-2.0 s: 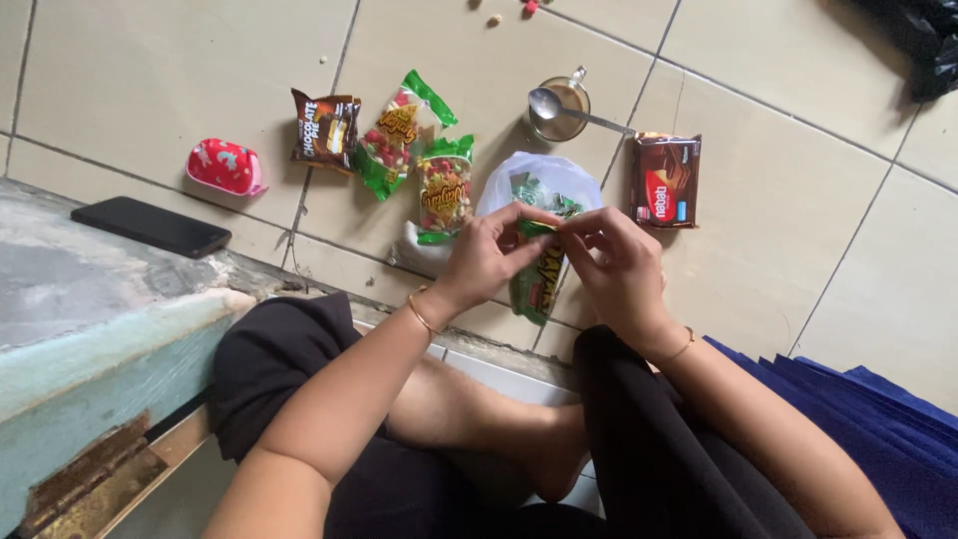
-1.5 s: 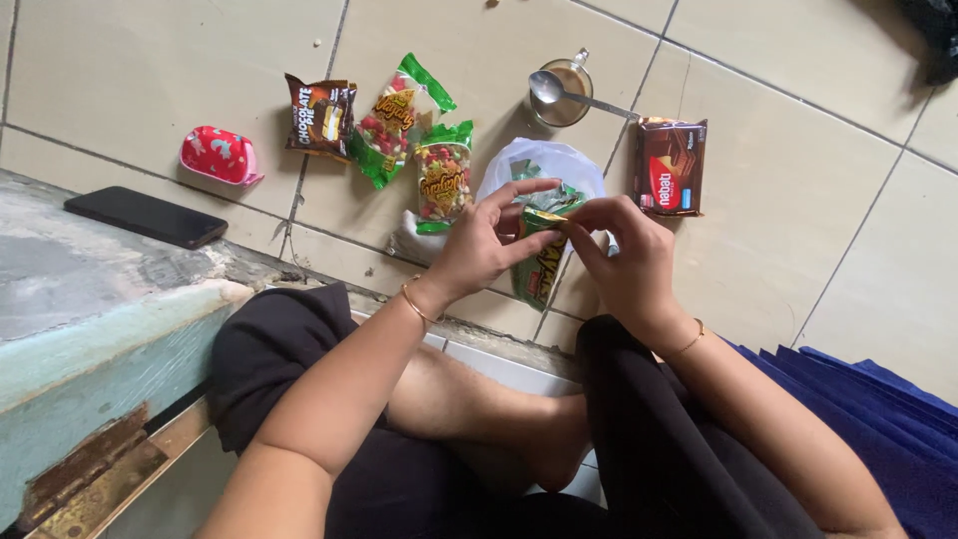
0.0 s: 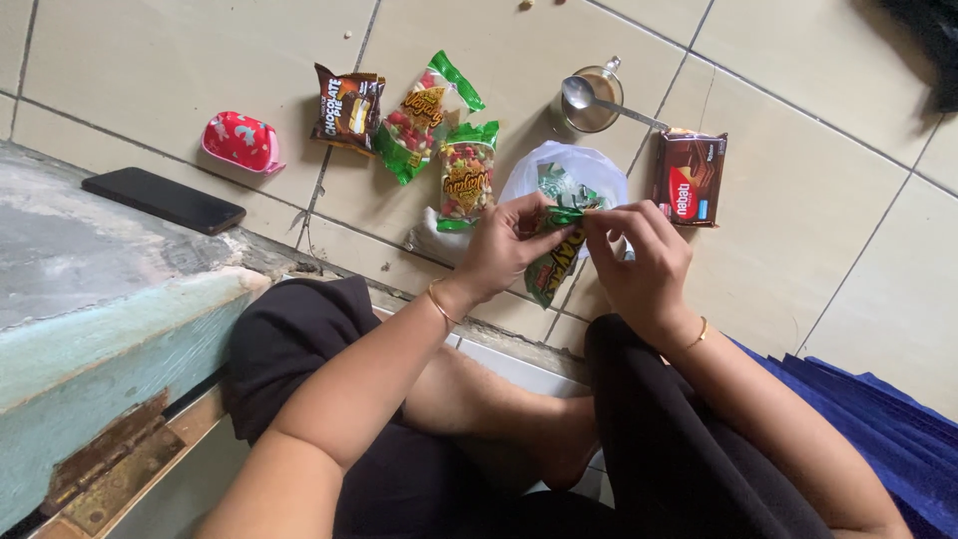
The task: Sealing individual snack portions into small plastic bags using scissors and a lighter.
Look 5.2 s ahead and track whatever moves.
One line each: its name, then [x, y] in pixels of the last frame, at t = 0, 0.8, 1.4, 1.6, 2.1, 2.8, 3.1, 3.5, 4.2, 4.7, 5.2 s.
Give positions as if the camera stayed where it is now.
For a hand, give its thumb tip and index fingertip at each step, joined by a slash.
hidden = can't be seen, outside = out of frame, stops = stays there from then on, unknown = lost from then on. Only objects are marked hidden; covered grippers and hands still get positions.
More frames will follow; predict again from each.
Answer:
green snack wrapper: [555, 256] [549, 248] [545, 250] [548, 245] [561, 213] [564, 165] [538, 149] [554, 160] [565, 175] [581, 213] [601, 225]
left hand: [567, 231]/[567, 225] [561, 231]/[568, 213] [557, 228]/[566, 177] [560, 236]/[567, 167] [571, 243]/[555, 149] [562, 219]/[568, 203] [533, 192]/[539, 185] [555, 212]/[555, 191] [555, 210]/[546, 163] [557, 219]/[560, 196] [587, 247]/[594, 199]
right hand: [591, 220]/[597, 215] [587, 222]/[589, 211] [578, 227]/[580, 217] [584, 229]/[594, 213] [601, 217]/[608, 206] [595, 211]/[587, 189] [598, 228]/[609, 161] [585, 218]/[588, 199] [595, 217]/[597, 203] [604, 215]/[621, 165] [628, 199]/[625, 195]

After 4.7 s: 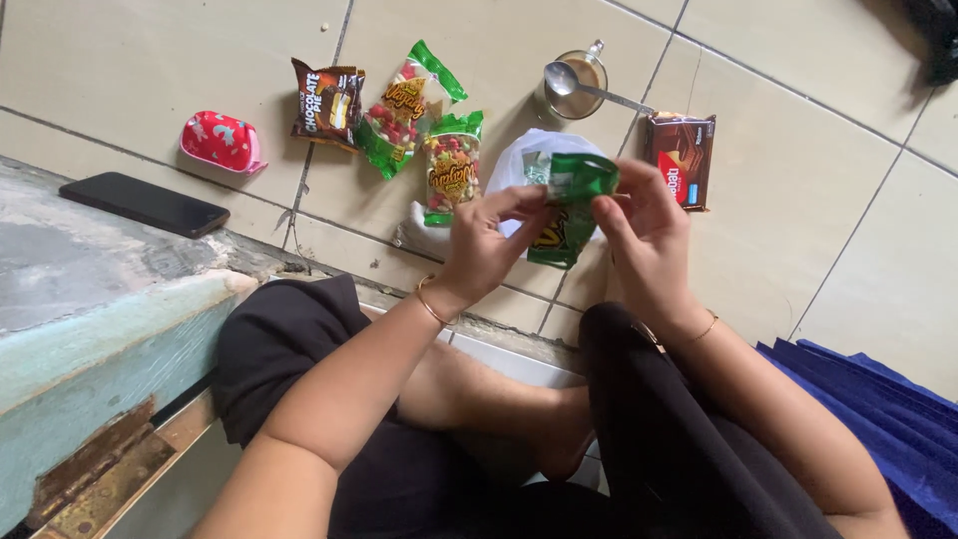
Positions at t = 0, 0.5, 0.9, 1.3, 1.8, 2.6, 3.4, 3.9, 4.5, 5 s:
green snack wrapper: [569, 207] [589, 219] [572, 188] [562, 153] [521, 131] [484, 105] [515, 124] [531, 129] [525, 125] [542, 149]
black-handled scissors: hidden [625, 244] [625, 244] [629, 233] [624, 234] [641, 285] [573, 232] [600, 219] [600, 225] [605, 232]
left hand: [545, 214]/[547, 190] [576, 241]/[580, 192] [557, 220]/[570, 184] [533, 206]/[560, 177] [512, 175]/[519, 128] [489, 158]/[479, 104] [521, 183]/[511, 125] [543, 205]/[530, 120] [536, 205]/[525, 117] [545, 227]/[545, 144]
right hand: [591, 208]/[607, 157] [616, 191]/[613, 187] [651, 171]/[638, 153] [637, 243]/[642, 211] [622, 257]/[627, 216] [662, 347]/[617, 293] [613, 272]/[536, 245] [677, 270]/[581, 252] [634, 276]/[579, 262] [637, 277]/[566, 262]

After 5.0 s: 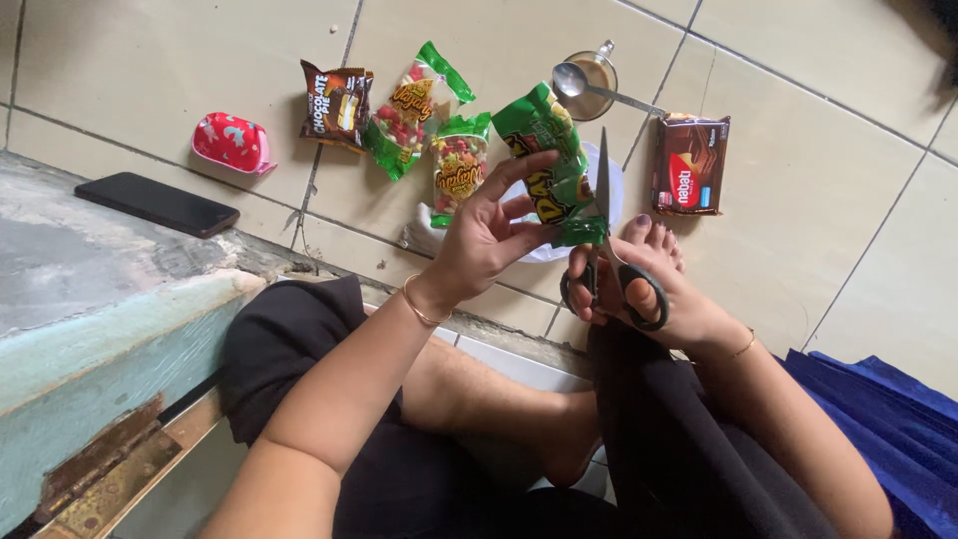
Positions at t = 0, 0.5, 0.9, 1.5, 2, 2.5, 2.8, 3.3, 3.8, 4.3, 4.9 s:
green snack wrapper: [549, 162] [546, 160] [549, 163] [559, 177] [562, 186] [573, 205] [578, 220] [574, 228] [532, 170] [554, 190] [561, 198]
black-handled scissors: [606, 249] [604, 246] [605, 249] [607, 249] [607, 247] [616, 250] [620, 247] [631, 241] [612, 290] [613, 268] [611, 261]
left hand: [552, 239]/[552, 157] [547, 232]/[545, 154] [550, 234]/[549, 158] [554, 244]/[563, 173] [555, 248]/[567, 178] [550, 262]/[576, 195] [556, 274]/[587, 210] [547, 277]/[582, 221] [528, 245]/[535, 159] [546, 256]/[559, 180] [552, 263]/[568, 189]
right hand: [642, 291]/[573, 274] [639, 289]/[583, 277] [636, 302]/[583, 285] [623, 293]/[576, 251] [642, 297]/[575, 273] [645, 298]/[586, 262] [614, 295]/[602, 232] [645, 287]/[618, 277] [659, 351]/[579, 315] [623, 329]/[583, 290] [593, 325]/[590, 295]

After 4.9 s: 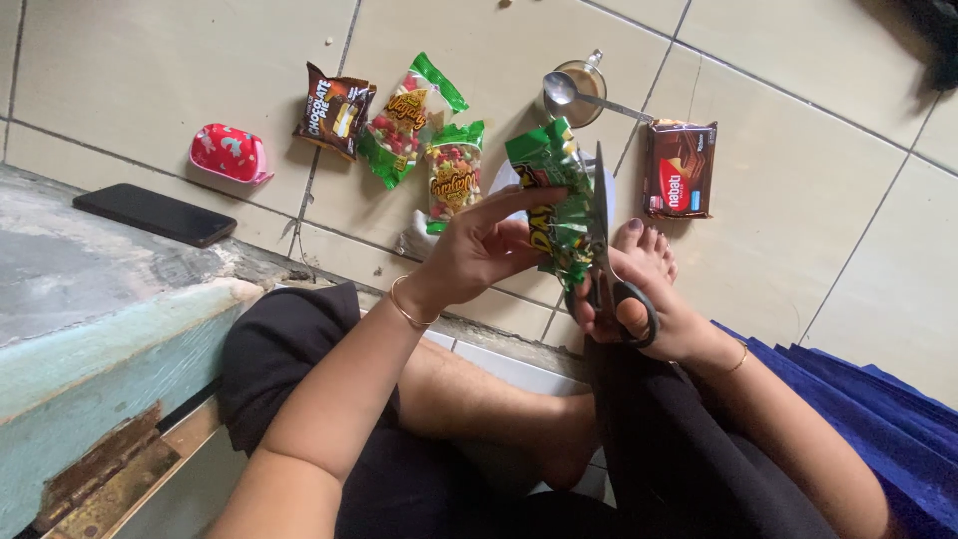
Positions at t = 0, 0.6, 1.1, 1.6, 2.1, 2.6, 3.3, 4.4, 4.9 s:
green snack wrapper: [554, 199] [546, 216] [564, 236] [571, 247] [579, 250] [580, 248] [483, 168] [373, 181] [373, 181]
black-handled scissors: [603, 260] [614, 287] [620, 272] [617, 258] [632, 243] [638, 240] [680, 245] [635, 216] [635, 216]
long thin stick: hidden hidden hidden hidden hidden hidden hidden [23, 101] [48, 84]
left hand: [545, 263]/[560, 190] [530, 268]/[550, 204] [541, 279]/[566, 237] [539, 283]/[573, 250] [535, 283]/[572, 254] [535, 283]/[573, 253] [448, 209]/[481, 174] [125, 114]/[147, 120] [133, 114]/[133, 120]
right hand: [587, 323]/[584, 295] [666, 348]/[591, 307] [668, 327]/[584, 293] [645, 315]/[631, 262] [673, 302]/[601, 283] [699, 261]/[609, 279] [666, 239]/[680, 195] [666, 269]/[660, 244] [662, 264]/[655, 237]

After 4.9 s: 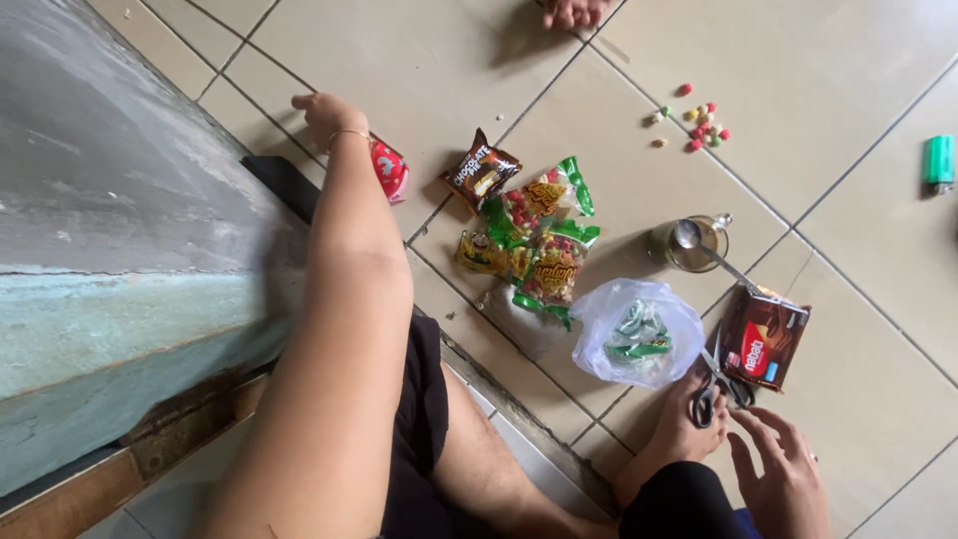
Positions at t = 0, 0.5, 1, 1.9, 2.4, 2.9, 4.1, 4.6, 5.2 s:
white plastic bag with wrapper scraps: [638, 332] [638, 332] [638, 332] [638, 332] [638, 332] [638, 332] [638, 332] [638, 332] [699, 348]
long thin stick: [262, 52] [316, 82] [572, 131] [946, 468] [868, 457] [815, 450] outside outside [842, 519]
left hand: [310, 99]/[306, 102] [336, 89]/[302, 88] [564, 36]/[567, 22] [686, 441]/[695, 431] outside [641, 321]/[672, 336] [668, 367]/[699, 352] [560, 296]/[566, 278] [607, 293]/[627, 275]
right hand: [731, 439]/[735, 410] [735, 445]/[736, 413] [788, 418]/[789, 403] outside outside [893, 482]/[874, 496] [700, 371]/[697, 356] [772, 408]/[770, 387] [753, 363]/[766, 352]

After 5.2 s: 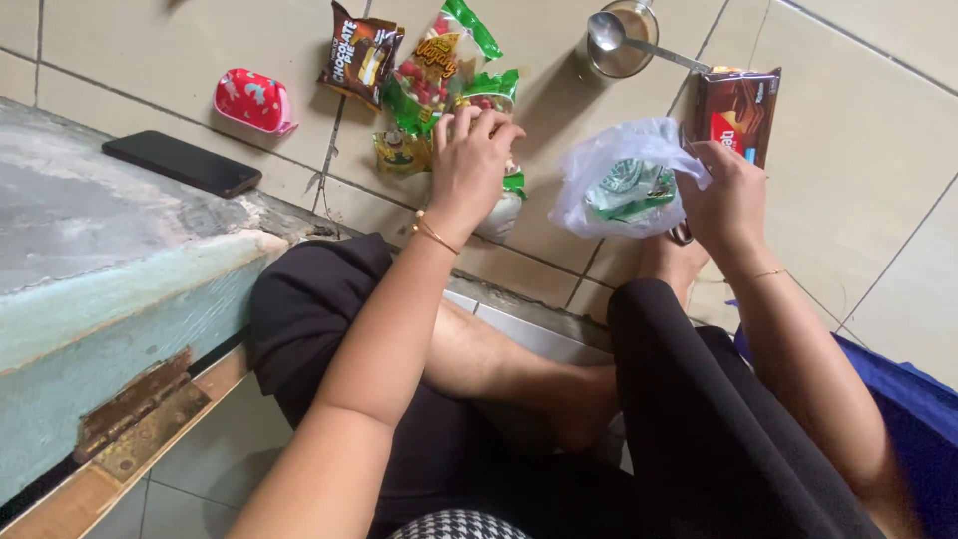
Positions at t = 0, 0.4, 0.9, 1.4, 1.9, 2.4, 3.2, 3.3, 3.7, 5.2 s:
green snack wrapper: [403, 141] [403, 141] [403, 141] [403, 141] [403, 141] [403, 141] [403, 141] [403, 141] [403, 141] [541, 122]
white plastic bag with wrapper scraps: [626, 180] [605, 189] [603, 197] [591, 225] [582, 224] [587, 218] [596, 190] stops
long thin stick: [793, 284] [795, 282] [798, 278] [774, 301] [795, 282] [820, 260] [814, 268] [812, 270] [795, 302] [831, 367]
left hand: [509, 160]/[520, 132] [604, 221]/[603, 196] [563, 215]/[570, 192] [562, 232]/[568, 203] [551, 228]/[562, 193] [538, 204]/[552, 190] [410, 109]/[417, 98] [421, 121]/[424, 111] [366, 116]/[368, 105] [505, 158]/[510, 134]
right hand: [677, 171]/[686, 153] [639, 186]/[645, 186] [665, 183]/[672, 169] [619, 257]/[599, 243] [620, 258]/[607, 245] [635, 220]/[635, 214] [667, 224]/[658, 205] [665, 223]/[652, 206] [658, 223]/[653, 195] [627, 249]/[597, 231]

